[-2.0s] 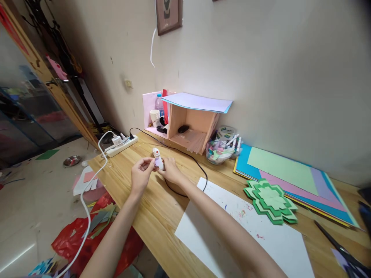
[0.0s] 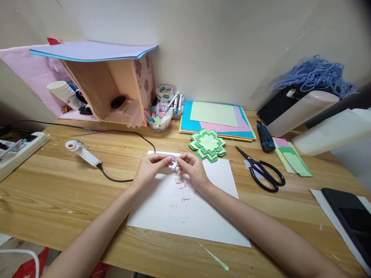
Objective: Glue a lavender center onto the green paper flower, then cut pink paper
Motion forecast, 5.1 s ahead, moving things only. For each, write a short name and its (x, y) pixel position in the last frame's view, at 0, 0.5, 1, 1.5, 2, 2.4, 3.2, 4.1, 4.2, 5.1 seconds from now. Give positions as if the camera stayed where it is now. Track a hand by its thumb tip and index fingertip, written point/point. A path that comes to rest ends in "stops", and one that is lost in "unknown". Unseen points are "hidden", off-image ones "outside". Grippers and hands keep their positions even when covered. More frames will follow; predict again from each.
small lavender paper piece: (175, 159) (175, 161) (175, 161) (175, 161) (175, 163) stops
left hand: (173, 159)/(173, 158) (173, 160)/(173, 161) (173, 160)/(173, 162) (173, 160)/(173, 162) (173, 161)/(173, 163) (173, 164)/(172, 165) (173, 162)/(171, 165) (176, 167)/(173, 169) (176, 169)/(173, 169) (173, 166)/(172, 167)

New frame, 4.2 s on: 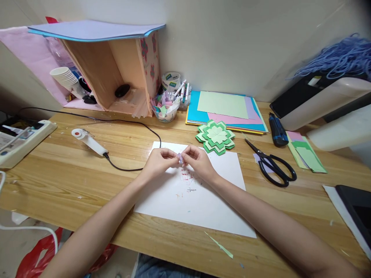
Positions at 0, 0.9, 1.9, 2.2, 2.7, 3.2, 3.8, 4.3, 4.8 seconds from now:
small lavender paper piece: (180, 158) (180, 155) (180, 149) (179, 148) (179, 149) (181, 148) (180, 151) (172, 160) outside
left hand: (183, 159)/(180, 160) (180, 157)/(178, 157) (174, 152)/(179, 151) (173, 151)/(178, 150) (174, 152)/(178, 151) (177, 152)/(180, 145) (179, 151)/(180, 153) (168, 159)/(170, 160) outside/(2, 142)
right hand: (181, 154)/(183, 158) (186, 148)/(186, 150) (184, 149)/(183, 150) (186, 149)/(184, 151) (185, 149)/(182, 152) (185, 149)/(183, 150) (184, 152)/(182, 153) (176, 157)/(175, 160) (85, 162)/(90, 149)

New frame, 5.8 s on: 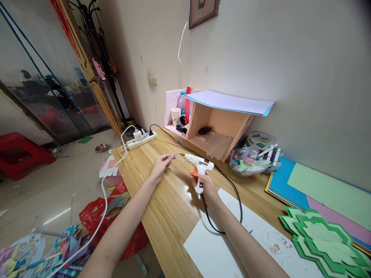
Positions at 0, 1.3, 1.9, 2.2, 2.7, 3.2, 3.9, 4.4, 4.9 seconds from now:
white hot glue gun: (200, 169) (199, 171) (199, 171) (200, 171) (200, 171) (200, 171) (202, 166) (188, 154) (181, 153)
small lavender paper piece: (174, 155) (177, 158) (177, 157) (176, 156) (176, 156) (174, 156) (173, 157) (174, 156) (188, 162)
left hand: (175, 156)/(176, 155) (177, 158)/(177, 158) (176, 157)/(177, 157) (175, 157)/(176, 156) (175, 157)/(176, 157) (175, 155)/(175, 157) (175, 157)/(171, 155) (176, 158)/(173, 154) (189, 166)/(186, 158)
right hand: (197, 173)/(190, 175) (195, 176)/(191, 180) (195, 177)/(191, 180) (196, 177)/(192, 180) (196, 177)/(192, 181) (196, 176)/(193, 181) (198, 169)/(194, 174) (184, 158)/(183, 159) (181, 165)/(183, 162)

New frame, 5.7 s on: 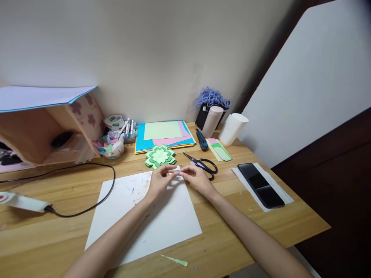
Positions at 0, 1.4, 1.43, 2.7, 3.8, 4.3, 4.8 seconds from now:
small lavender paper piece: (177, 171) (182, 176) (182, 176) (177, 171) (171, 165) stops
black scissors: (201, 164) (201, 164) (201, 164) (200, 165) (184, 189) stops
left hand: (179, 173)/(176, 168) (180, 178)/(180, 178) (180, 178)/(180, 178) (177, 173)/(176, 176) (172, 166)/(172, 171) stops
right hand: (180, 174)/(179, 173) (185, 174)/(185, 176) (185, 174)/(186, 176) (201, 168)/(202, 165) (188, 181)/(176, 196) (186, 187)/(178, 197) (180, 189)/(179, 196)

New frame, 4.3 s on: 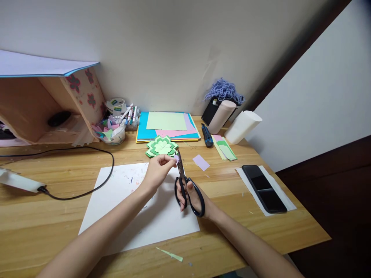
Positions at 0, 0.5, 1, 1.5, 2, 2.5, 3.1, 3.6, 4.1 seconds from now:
small lavender paper piece: (176, 158) (177, 158) (185, 175) (187, 168) (185, 172) (186, 170) (175, 160) stops
black scissors: (185, 185) (185, 185) (198, 171) (199, 171) (199, 169) (197, 172) (185, 187) stops
left hand: (177, 160)/(176, 165) (178, 160)/(176, 165) (186, 176)/(184, 179) (191, 173)/(189, 171) (188, 174)/(185, 176) (187, 169)/(186, 170) (177, 160)/(172, 156) (177, 161)/(171, 156) (178, 160)/(175, 156)
right hand: (190, 183)/(178, 192) (183, 184)/(179, 191) (188, 170)/(188, 174) (188, 170)/(189, 172) (188, 170)/(189, 172) (188, 170)/(186, 176) (186, 180)/(177, 195) (185, 184)/(178, 196) (180, 185)/(178, 195)

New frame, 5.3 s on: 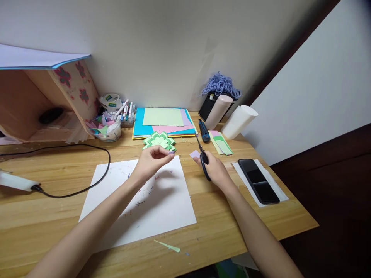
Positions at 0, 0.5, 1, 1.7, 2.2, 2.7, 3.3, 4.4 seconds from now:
small lavender paper piece: (172, 154) (172, 153) (178, 162) (154, 160) (146, 168) (146, 168) (136, 166) (132, 162)
black scissors: (203, 158) (192, 167) stops
left hand: (176, 155)/(171, 157) (172, 154)/(168, 156) (178, 160)/(175, 162) (153, 159)/(151, 162) (147, 168)/(145, 171) (147, 169)/(145, 171) (136, 164)/(135, 168) (133, 162)/(135, 162)
right hand: (194, 159)/(200, 161) (192, 173)/(192, 162) (186, 165)/(184, 165) (174, 165)/(173, 163) (174, 163)/(173, 164) (174, 164)/(172, 165) (161, 165)/(158, 167) (157, 134)/(163, 136)

